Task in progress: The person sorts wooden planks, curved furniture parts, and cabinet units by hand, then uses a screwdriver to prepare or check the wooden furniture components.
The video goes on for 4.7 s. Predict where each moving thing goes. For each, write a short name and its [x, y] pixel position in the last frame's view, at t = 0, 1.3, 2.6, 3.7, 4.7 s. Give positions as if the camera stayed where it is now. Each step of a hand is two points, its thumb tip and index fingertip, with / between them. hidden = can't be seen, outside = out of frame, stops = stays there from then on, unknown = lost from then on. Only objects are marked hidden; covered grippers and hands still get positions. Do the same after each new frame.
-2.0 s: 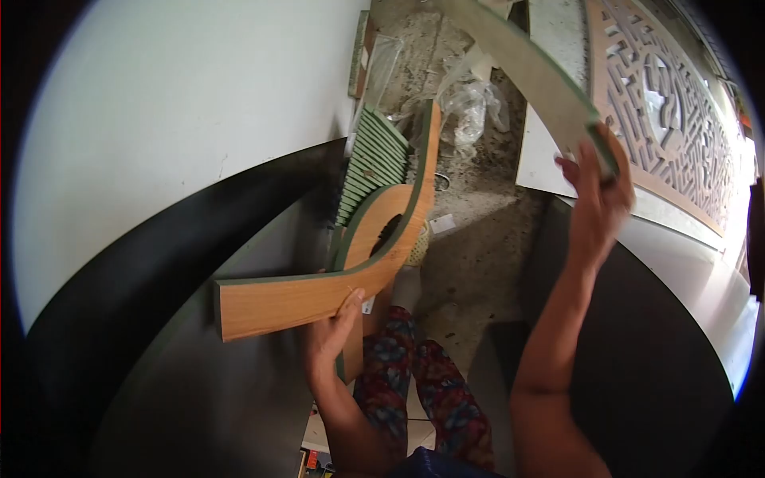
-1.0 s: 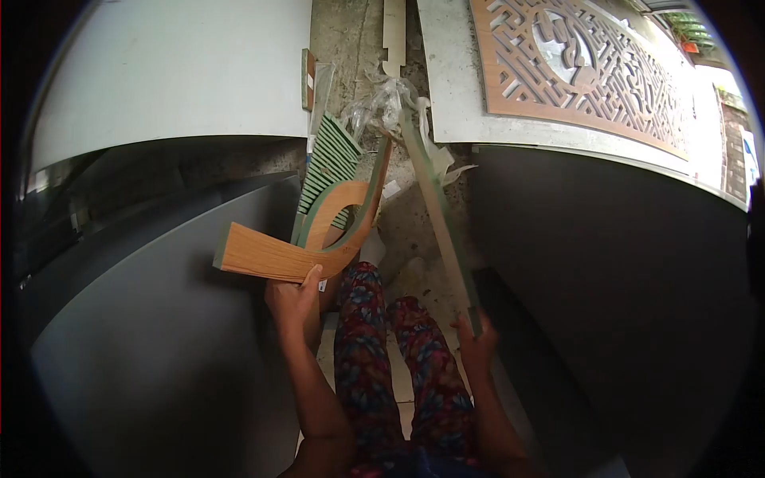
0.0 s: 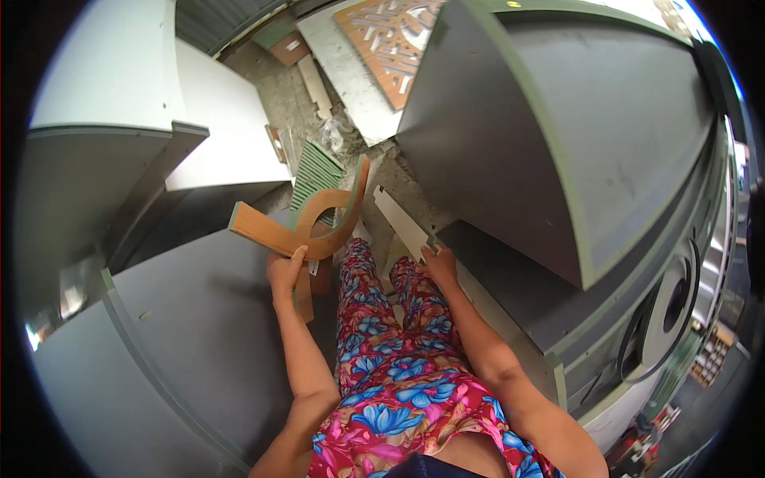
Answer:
pale notched wooden plank: [404, 223] [474, 356] [450, 430] [483, 435] [494, 422]
curved wood-grain piece: [317, 247] hidden hidden [433, 398] [413, 442]
curved wood-grain piece: [308, 215] hidden hidden [450, 384] [412, 432]
brown panel with green grooved section: [313, 189] hidden hidden [468, 372] [414, 425]
right hand: [424, 245]/[431, 246] [464, 386]/[465, 382] [443, 443]/[436, 441] [481, 449]/[476, 449] [507, 432]/[502, 431]

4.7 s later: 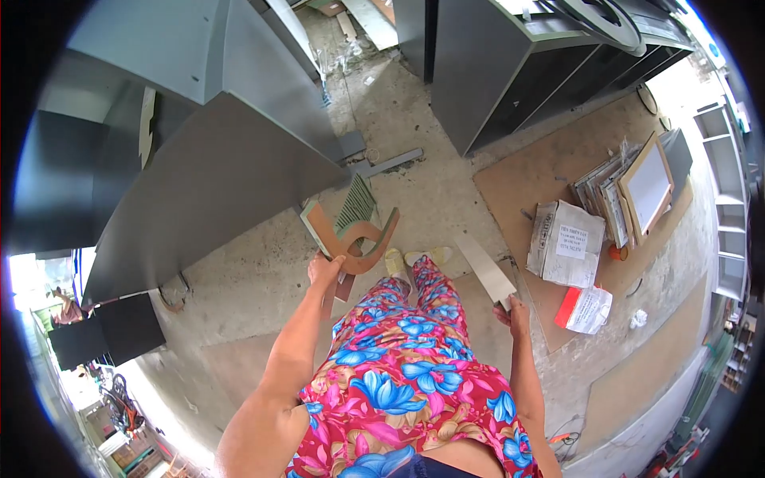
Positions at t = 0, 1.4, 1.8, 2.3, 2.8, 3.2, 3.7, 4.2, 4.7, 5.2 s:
pale notched wooden plank: [485, 269] [443, 193] [430, 167] [383, 107] [347, 120] [352, 135] stops
curved wood-grain piece: [353, 263] [349, 220] [352, 211] [370, 192] [360, 193] [360, 194] [373, 198] [384, 199] [390, 189] [377, 154]
curved wood-grain piece: [353, 233] [339, 194] [342, 188] [357, 179] [356, 185] [353, 190] [360, 194] [374, 194] [374, 190] [378, 200]
brown panel with green grooved section: [355, 215] [332, 172] [333, 170] [346, 172] [346, 180] [345, 183] [354, 185] [368, 180] [368, 179] [380, 191]
left hand: [342, 260]/[324, 251] [339, 223]/[330, 228] [343, 217]/[338, 220] [363, 204]/[356, 210] [361, 205]/[359, 208] [355, 206]/[352, 214] [360, 212]/[360, 219] [385, 215]/[379, 217] [387, 214]/[379, 213] [390, 218]/[382, 217]
right hand: [511, 295]/[503, 299] [489, 229]/[483, 233] [468, 211]/[465, 211] [403, 132]/[402, 131] [357, 133]/[356, 133] [362, 150]/[367, 150] [395, 182]/[395, 189] [406, 186]/[407, 189] [407, 180]/[409, 183] [393, 127]/[391, 132]

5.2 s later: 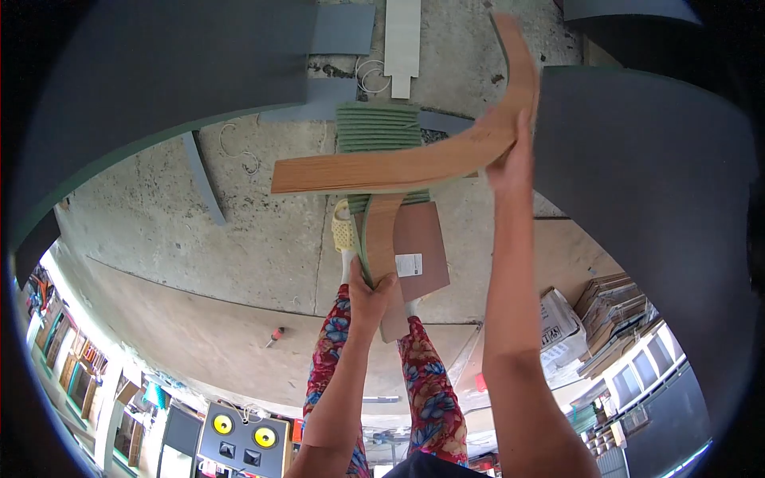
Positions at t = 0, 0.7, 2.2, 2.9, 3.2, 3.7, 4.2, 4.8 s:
curved wood-grain piece: [460, 155] [421, 24] [416, 56] stops
curved wood-grain piece: [381, 215] [381, 195] [415, 219] [419, 230] [431, 232] [446, 231] [375, 10] [343, 12]
brown panel with green grooved section: [394, 197] [373, 165] [422, 194] [425, 194] [429, 198] [427, 214] [428, 210] [420, 211]
left hand: [391, 275]/[374, 257] [388, 268]/[363, 246] [423, 288]/[404, 266] [418, 290]/[400, 265] [421, 293]/[419, 274] [418, 289]/[420, 282] [420, 286]/[408, 285] [422, 284]/[413, 289]
right hand: [525, 114]/[501, 106] [440, 9]/[435, 10] [472, 246]/[466, 253] [398, 271]/[433, 247] [413, 268]/[439, 246] [424, 275]/[450, 252] [385, 75]/[403, 37] [365, 44]/[381, 20]

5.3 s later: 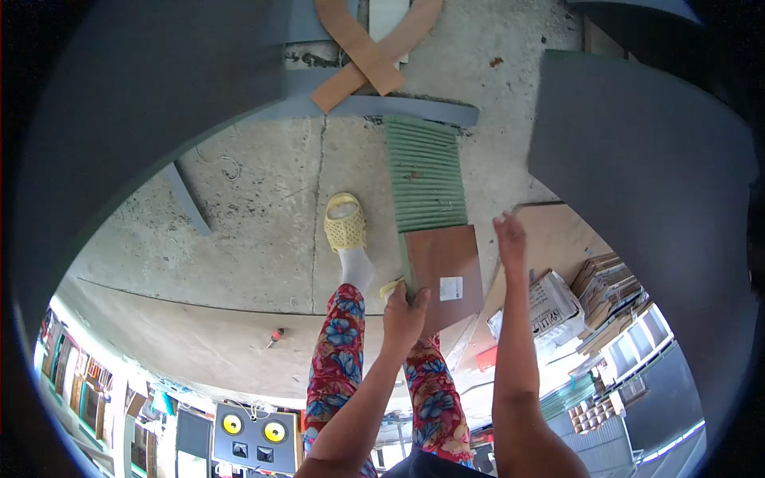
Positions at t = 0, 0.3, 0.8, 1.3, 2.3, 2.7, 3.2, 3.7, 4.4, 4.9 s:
brown panel with green grooved section: [433, 215] [434, 219] [446, 245] [442, 252] [439, 254] [438, 258] [417, 255] [431, 274] [510, 409] [472, 476]
left hand: [426, 292]/[414, 288] [422, 292]/[412, 288] [402, 271]/[406, 263] [394, 272]/[401, 275] [399, 277]/[404, 274] [398, 275]/[403, 277] [372, 269]/[380, 268] [381, 274]/[387, 272] [458, 397]/[436, 384] [443, 313]/[428, 294]
right hand: [495, 221]/[502, 214] [470, 240]/[463, 247] [497, 273]/[498, 282] [490, 280]/[492, 291] [498, 187]/[492, 178] [505, 201]/[498, 181] [476, 293]/[467, 287] [480, 325]/[473, 313] [483, 439]/[467, 428] outside/[447, 473]

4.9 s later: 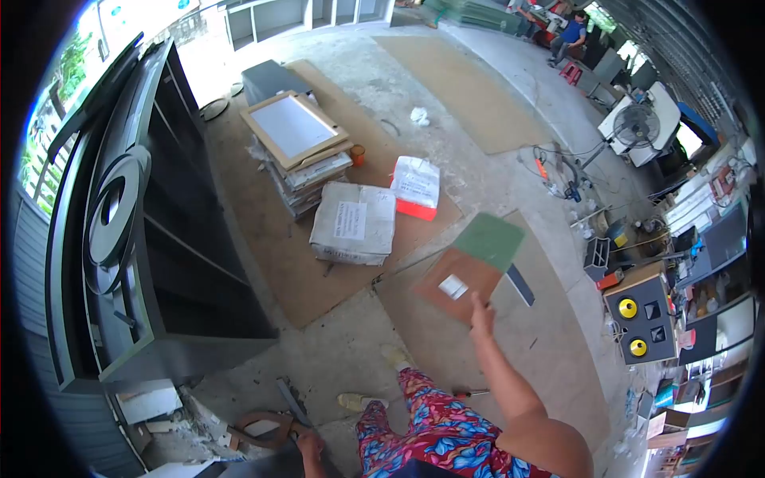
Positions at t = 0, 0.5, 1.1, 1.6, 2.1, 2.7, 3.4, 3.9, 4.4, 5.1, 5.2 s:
brown panel with green grooved section: [472, 263] [517, 188] [480, 184] [471, 208] [461, 232] [393, 322] [321, 443] [303, 468] [337, 471] outside [419, 472]
left hand: [309, 428]/[310, 429] [362, 441]/[366, 443] [386, 442]/[388, 442] [389, 443]/[393, 443] [392, 442]/[395, 442] [375, 431]/[379, 429] [349, 462]/[353, 454] [352, 471]/[350, 469] [365, 462]/[368, 466] [418, 454]/[420, 458] [438, 448]/[440, 451]
right hand: [474, 293]/[475, 296] [515, 218]/[523, 203] [480, 196]/[481, 188] [463, 204]/[461, 197] [455, 227]/[452, 224] [410, 310]/[412, 315] [356, 421]/[355, 414] outside [322, 473]/[301, 470] [345, 463]/[341, 454] [356, 440]/[350, 431]

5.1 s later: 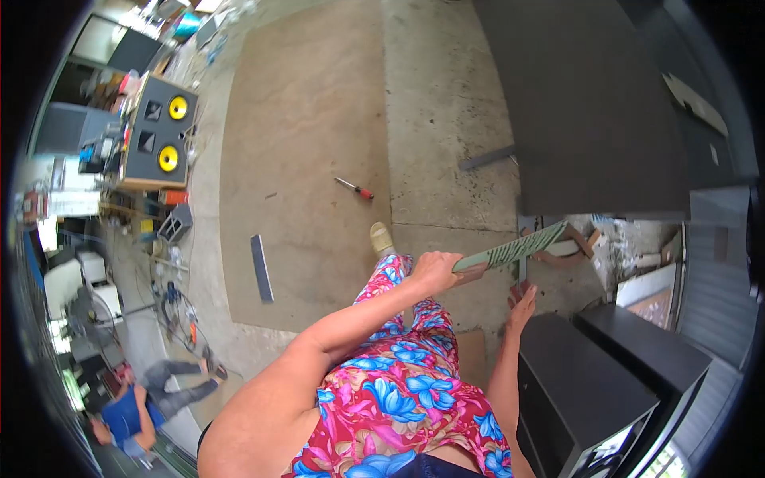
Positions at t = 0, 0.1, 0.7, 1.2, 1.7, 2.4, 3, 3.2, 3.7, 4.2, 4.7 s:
brown panel with green grooved section: [500, 256] [469, 240] [324, 202] [384, 220] [486, 266] [514, 298] [548, 341] [547, 348] [546, 355] [560, 364] [551, 359]
small dark gray strip: [598, 450] [598, 450] [598, 450] [598, 450] [598, 450] [598, 450] [596, 449] [599, 446] [604, 450] [582, 416] [601, 448]
left hand: [458, 275]/[457, 259] [433, 264]/[432, 249] [310, 230]/[309, 224] [356, 235]/[357, 226] [451, 267]/[453, 254] [487, 281]/[490, 265] [524, 339]/[526, 323] [524, 346]/[526, 331] [524, 355]/[525, 341] [536, 362]/[535, 350] [528, 357]/[530, 345]
right hand: [529, 287]/[524, 281] [502, 290]/[499, 288] [395, 323]/[411, 324] [404, 327]/[408, 331] [464, 348]/[459, 350] [528, 426]/[528, 422] [594, 455]/[590, 464] [593, 451]/[590, 461] [594, 466]/[594, 463] [577, 437]/[577, 436] [594, 461]/[593, 460]

